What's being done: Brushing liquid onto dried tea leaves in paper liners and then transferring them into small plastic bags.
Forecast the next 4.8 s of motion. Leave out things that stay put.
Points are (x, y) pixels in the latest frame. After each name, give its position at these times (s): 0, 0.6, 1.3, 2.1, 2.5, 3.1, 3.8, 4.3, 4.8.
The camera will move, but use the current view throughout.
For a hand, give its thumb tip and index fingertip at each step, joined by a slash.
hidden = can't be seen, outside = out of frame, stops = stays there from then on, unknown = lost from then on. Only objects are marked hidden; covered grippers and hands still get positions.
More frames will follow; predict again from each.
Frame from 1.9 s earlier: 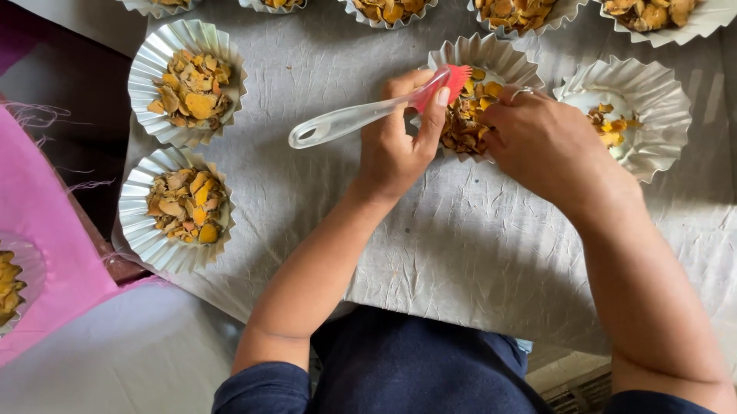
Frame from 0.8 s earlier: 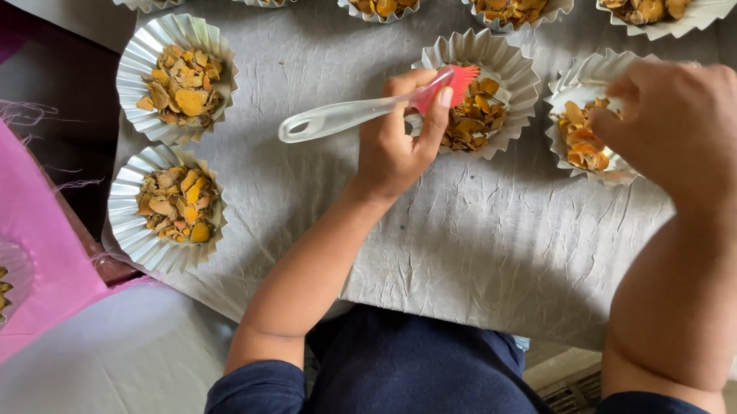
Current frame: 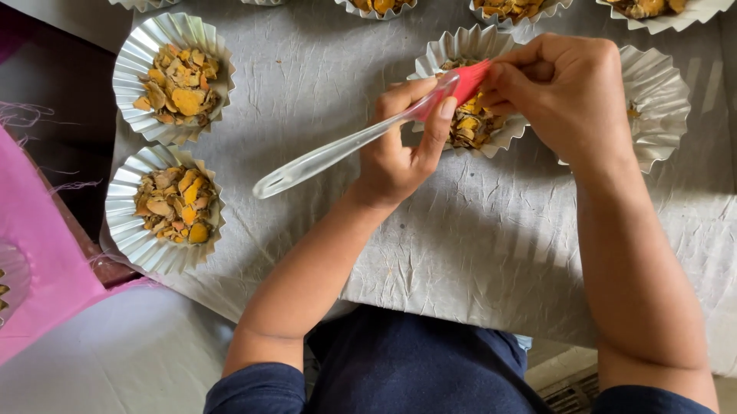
red silicone brush with clear handle: (375, 131) (378, 108) (362, 118) (356, 106) (351, 98) (395, 112) (360, 110) (391, 119) (371, 108)
pinch of dried yellow slices: (488, 87) (614, 96) hidden hidden hidden hidden hidden hidden hidden
left hand: (449, 111)/(429, 82) (446, 95)/(439, 73) (442, 102)/(427, 77) (436, 97)/(423, 74) (430, 91)/(413, 66) (465, 116)/(459, 96) (440, 100)/(425, 76) (463, 120)/(452, 95) (450, 103)/(438, 78)
right hand: (483, 68)/(491, 74) (592, 100)/(601, 97) (492, 104)/(494, 99) (510, 98)/(532, 100) (454, 122)/(450, 117) (615, 62)/(609, 58) (471, 126)/(467, 123) (519, 85)/(516, 68) (563, 108)/(582, 85)

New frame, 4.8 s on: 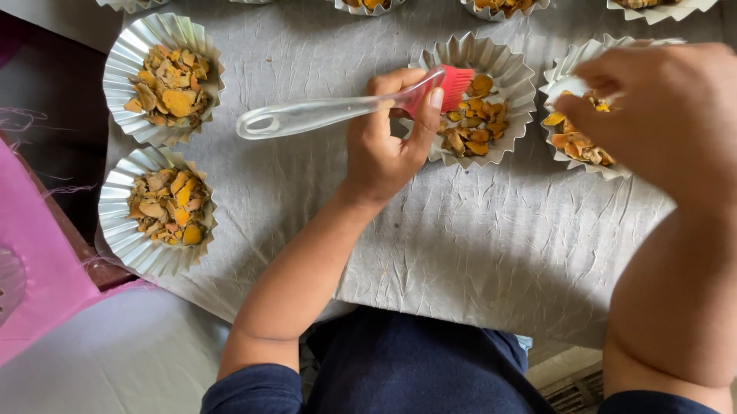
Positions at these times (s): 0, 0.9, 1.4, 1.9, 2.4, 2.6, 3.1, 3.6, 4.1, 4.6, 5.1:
red silicone brush with clear handle: (356, 107) (350, 121) (393, 150) (357, 125) (351, 121) (351, 121) (354, 136) (358, 129) (350, 116) stops
pinch of dried yellow slices: hidden (497, 62) (507, 37) hidden hidden hidden hidden hidden hidden hidden hidden
pinch of dried yellow slices: hidden hidden hidden hidden hidden (471, 98) (499, 60) (617, 111) hidden hidden hidden
dried orange-brown slice: hidden hidden hidden hidden hidden hidden hidden (643, 152) (642, 176) (602, 146) (557, 112)
left hand: (436, 100)/(424, 74) (434, 110)/(417, 85) (458, 130)/(450, 109) (440, 108)/(426, 83) (436, 103)/(418, 79) (434, 104)/(416, 80) (433, 113)/(417, 92) (440, 110)/(418, 82) (432, 101)/(415, 74) stops
right hand: (556, 102)/(576, 78) (494, 86)/(494, 69) (497, 55)/(510, 40) (582, 91)/(593, 69) (484, 106)/(492, 119) (489, 106)/(473, 94) (505, 72)/(503, 62) (623, 110)/(618, 94) (582, 84)/(585, 70) (633, 180)/(654, 179) (663, 170)/(668, 155)

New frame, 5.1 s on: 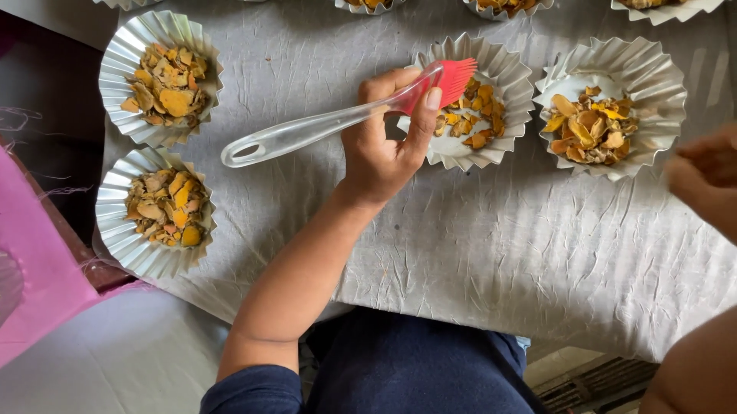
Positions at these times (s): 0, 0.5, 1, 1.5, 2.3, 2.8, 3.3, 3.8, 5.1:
red silicone brush with clear handle: (350, 116) (390, 120) (347, 109) (349, 92) (359, 133) (351, 120) (350, 103) (348, 109) (351, 96)
dried orange-brown slice: (559, 113) (509, 74) hidden hidden hidden hidden hidden hidden hidden
pinch of dried yellow slices: hidden hidden hidden hidden (499, 62) (598, 106) hidden hidden hidden
left hand: (433, 100)/(415, 72) (452, 118)/(447, 98) (425, 91)/(414, 67) (422, 87)/(410, 61) (440, 116)/(428, 96) (437, 106)/(421, 82) (429, 94)/(413, 68) (431, 98)/(418, 74) (426, 87)/(410, 61)
right hand: (664, 171)/(669, 156) (510, 89)/(506, 80) (576, 100)/(595, 84) (473, 123)/(477, 122) (499, 74)/(500, 59) (604, 111)/(605, 91) (447, 150)/(458, 107) (480, 115)/(468, 98) (476, 145)/(496, 123)

